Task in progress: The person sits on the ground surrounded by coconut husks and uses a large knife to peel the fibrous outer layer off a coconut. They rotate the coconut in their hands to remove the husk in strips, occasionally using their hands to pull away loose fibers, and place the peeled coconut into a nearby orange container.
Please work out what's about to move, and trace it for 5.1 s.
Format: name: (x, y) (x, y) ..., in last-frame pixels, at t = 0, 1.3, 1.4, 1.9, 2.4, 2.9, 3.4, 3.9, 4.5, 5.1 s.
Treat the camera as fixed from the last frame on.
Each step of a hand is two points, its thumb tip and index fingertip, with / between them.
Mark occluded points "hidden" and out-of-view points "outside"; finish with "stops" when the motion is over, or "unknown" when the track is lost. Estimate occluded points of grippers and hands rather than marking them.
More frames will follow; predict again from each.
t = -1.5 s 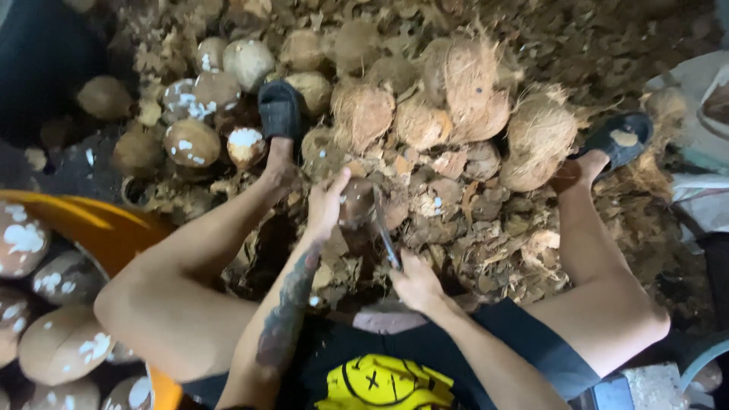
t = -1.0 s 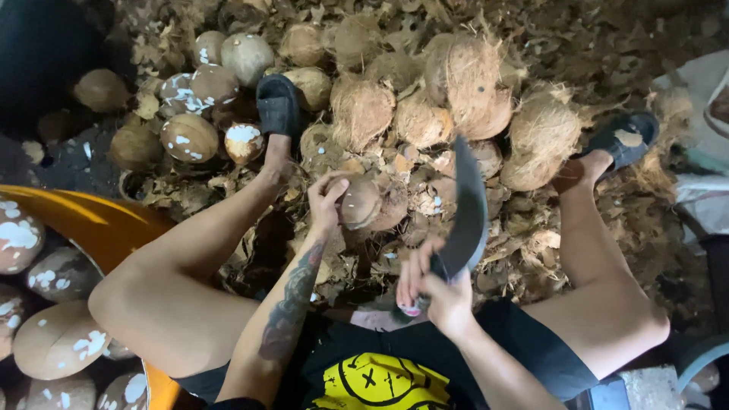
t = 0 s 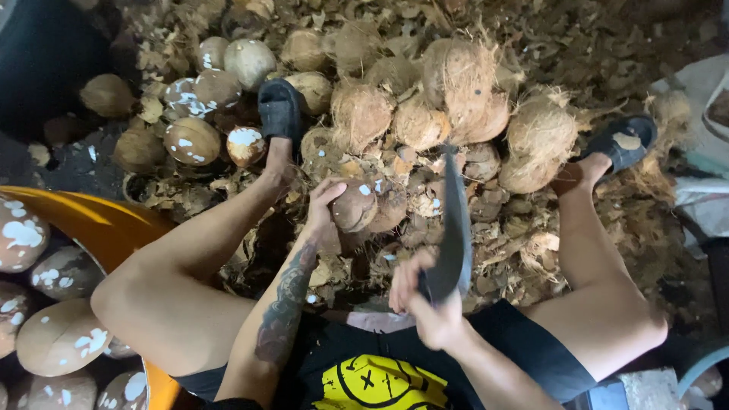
large curved knife: (452, 245) (410, 249) (444, 234) (399, 241) (392, 262) (424, 228) (404, 247) (393, 242) (390, 242) (439, 261)
left hand: (345, 187)/(348, 182) (339, 192)/(343, 174) (353, 193)/(343, 175) (349, 187)/(341, 176) (348, 194)/(343, 177) (339, 199)/(339, 182) (342, 207)/(351, 177) (365, 198)/(362, 178) (359, 201)/(360, 181) (354, 194)/(346, 179)
right hand: (397, 285)/(411, 292) (403, 260)/(406, 256) (403, 273)/(416, 269) (393, 277)/(392, 286) (417, 304)/(413, 311) (394, 275)/(402, 266) (395, 281)/(394, 284) (398, 274)/(401, 271) (407, 272)/(406, 273) (410, 303)/(409, 307)

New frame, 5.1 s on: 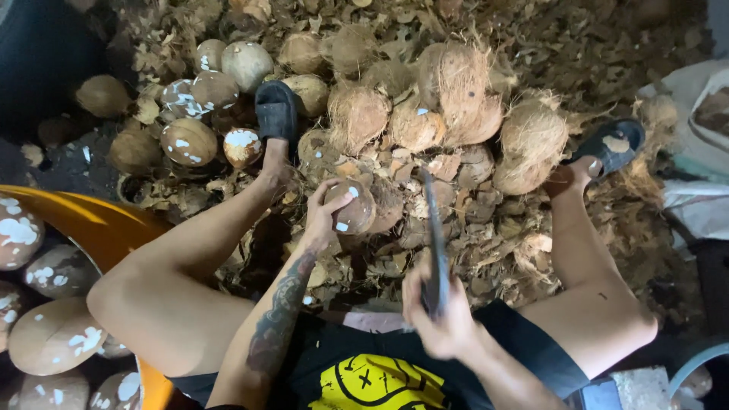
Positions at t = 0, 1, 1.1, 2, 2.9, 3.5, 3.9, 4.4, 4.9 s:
large curved knife: (437, 256) (389, 253) (410, 240) (430, 236) (382, 239) (376, 229) (426, 259) (395, 245) (384, 245)
left hand: (353, 192)/(345, 178) (348, 184)/(347, 181) (349, 185)/(348, 180) (346, 202)/(346, 172) (352, 175)/(354, 172) (354, 171)/(356, 171) (339, 167)/(346, 175) (340, 177)/(345, 177) (339, 192)/(344, 186)
right hand: (409, 298)/(409, 301) (404, 265)/(414, 292) (405, 268)/(409, 283) (413, 278)/(413, 281) (387, 274)/(390, 269) (374, 276)/(375, 266) (408, 298)/(400, 312) (391, 279)/(390, 280) (384, 276)/(388, 276)

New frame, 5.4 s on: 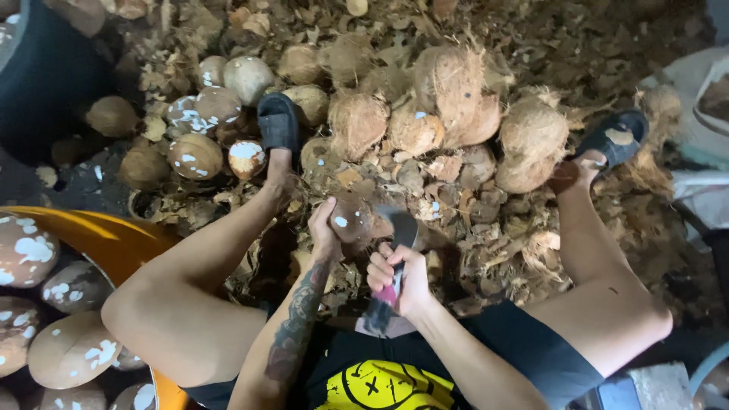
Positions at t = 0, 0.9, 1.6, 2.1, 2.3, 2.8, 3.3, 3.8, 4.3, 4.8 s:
large curved knife: (400, 253) (404, 236) (369, 288) (386, 283) (371, 249) (386, 233) (368, 256) (377, 250) (370, 281) (377, 256)
smooth brown coconut with white patches: (351, 219) (343, 212) (336, 227) (342, 234) (344, 232) (351, 233) (355, 240) (354, 230) (358, 228) (360, 232)
left hand: (335, 196)/(339, 200) (323, 185)/(332, 191) (311, 199)/(332, 203) (322, 206)/(340, 210) (329, 207)/(347, 213) (340, 206)/(348, 205) (352, 210)/(355, 210) (347, 209)/(350, 207) (351, 207)/(350, 205) (341, 216)/(354, 200)
right hand: (391, 266)/(394, 259) (384, 273)/(391, 265) (369, 322)/(377, 282) (386, 323)/(385, 294) (368, 281)/(381, 280) (376, 259)/(388, 270) (365, 286)/(379, 278) (375, 291)/(389, 271) (370, 310)/(382, 279) (374, 288)/(388, 257)

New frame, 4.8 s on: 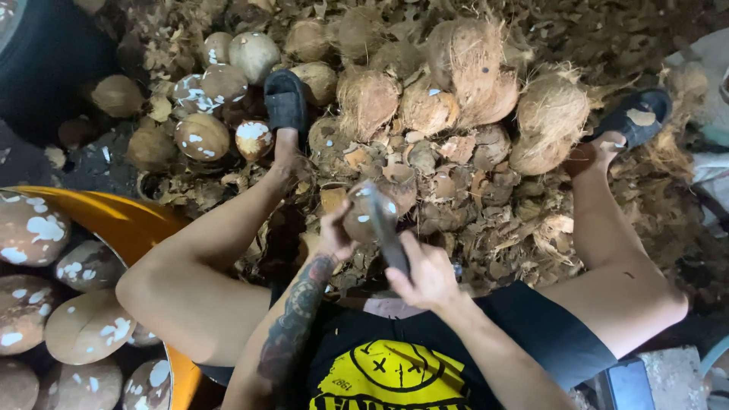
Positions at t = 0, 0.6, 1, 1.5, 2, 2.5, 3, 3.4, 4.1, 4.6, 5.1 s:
large curved knife: (387, 237) (387, 234) (455, 207) (413, 221) (400, 202) (389, 241) (432, 218) (387, 237) (459, 200) (389, 222) (439, 212)
smooth brown coconut with white patches: (369, 213) (376, 213) (378, 218) (376, 219) (378, 225) (383, 222) (385, 226) (380, 217) (380, 220) (374, 216) (377, 215)
left hand: (350, 197)/(363, 181) (380, 223)/(373, 183) (377, 232)/(381, 188) (381, 231)/(380, 190) (380, 241)/(388, 201) (388, 237)/(386, 193) (383, 254)/(394, 195) (373, 216)/(378, 187) (373, 223)/(384, 187) (376, 212)/(372, 186) (356, 197)/(375, 198)
right hand: (385, 269)/(398, 238) (387, 257)/(406, 238) (442, 228)/(449, 233) (412, 254)/(420, 248) (411, 234)/(418, 239) (394, 268)/(412, 258) (436, 247)/(439, 240) (391, 267)/(395, 215) (445, 218)/(453, 191) (385, 240)/(392, 199) (436, 236)/(449, 196)

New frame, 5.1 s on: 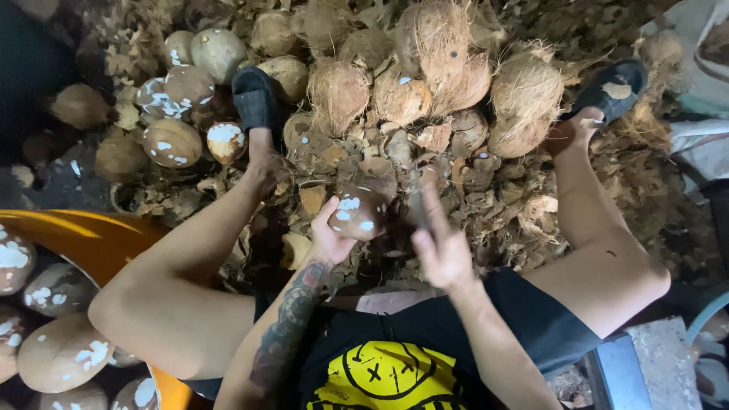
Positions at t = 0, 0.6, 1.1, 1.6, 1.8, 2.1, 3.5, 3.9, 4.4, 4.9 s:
large curved knife: (418, 207) (369, 235) (368, 208) (370, 226) (414, 196) (412, 202) (487, 171) (371, 224) (412, 210) (370, 211)
left hand: (335, 197)/(355, 195) (337, 194)/(353, 197) (350, 195)/(356, 191) (350, 191)/(355, 190) (353, 196)/(361, 189) (321, 182)/(341, 181) (358, 205)/(358, 188) (351, 195)/(354, 194) (355, 200)/(360, 191) (353, 199)/(350, 185)
right hand: (416, 232)/(427, 190) (370, 260)/(377, 209) (368, 227)/(376, 189) (369, 250)/(378, 204) (401, 203)/(408, 183) (410, 220)/(411, 188) (467, 180)/(485, 163) (370, 250)/(380, 198) (405, 237)/(423, 186) (367, 239)/(377, 195)

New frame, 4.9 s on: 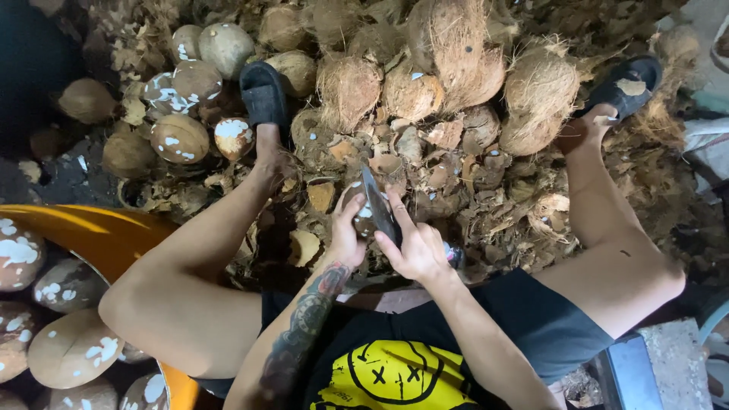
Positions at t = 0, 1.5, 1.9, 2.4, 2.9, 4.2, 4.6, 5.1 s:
large curved knife: (380, 210) (441, 176) (486, 214) (441, 263) stops
smooth brown coconut with white patches: (367, 210) (355, 215) (341, 209) (336, 199) (198, 117) (136, 85) (136, 85) hidden
tan coconut with fibrous tuft: (292, 73) (292, 73) (292, 73) (292, 73) (292, 73) (290, 85) (283, 80) (253, 42)
left hand: (363, 197)/(360, 184) (329, 193)/(354, 196) (317, 183)/(335, 190) (334, 179)/(335, 173) (161, 92)/(198, 102) (132, 76)/(139, 84) (138, 75)/(140, 76) (207, 103)/(179, 53)
right hand: (377, 238)/(387, 193) (422, 191)/(452, 162) (489, 192)/(508, 202) (444, 190)/(462, 167) (204, 119)/(226, 89) (292, 94)/(276, 75) (289, 91)/(281, 75) (261, 32)/(272, 1)

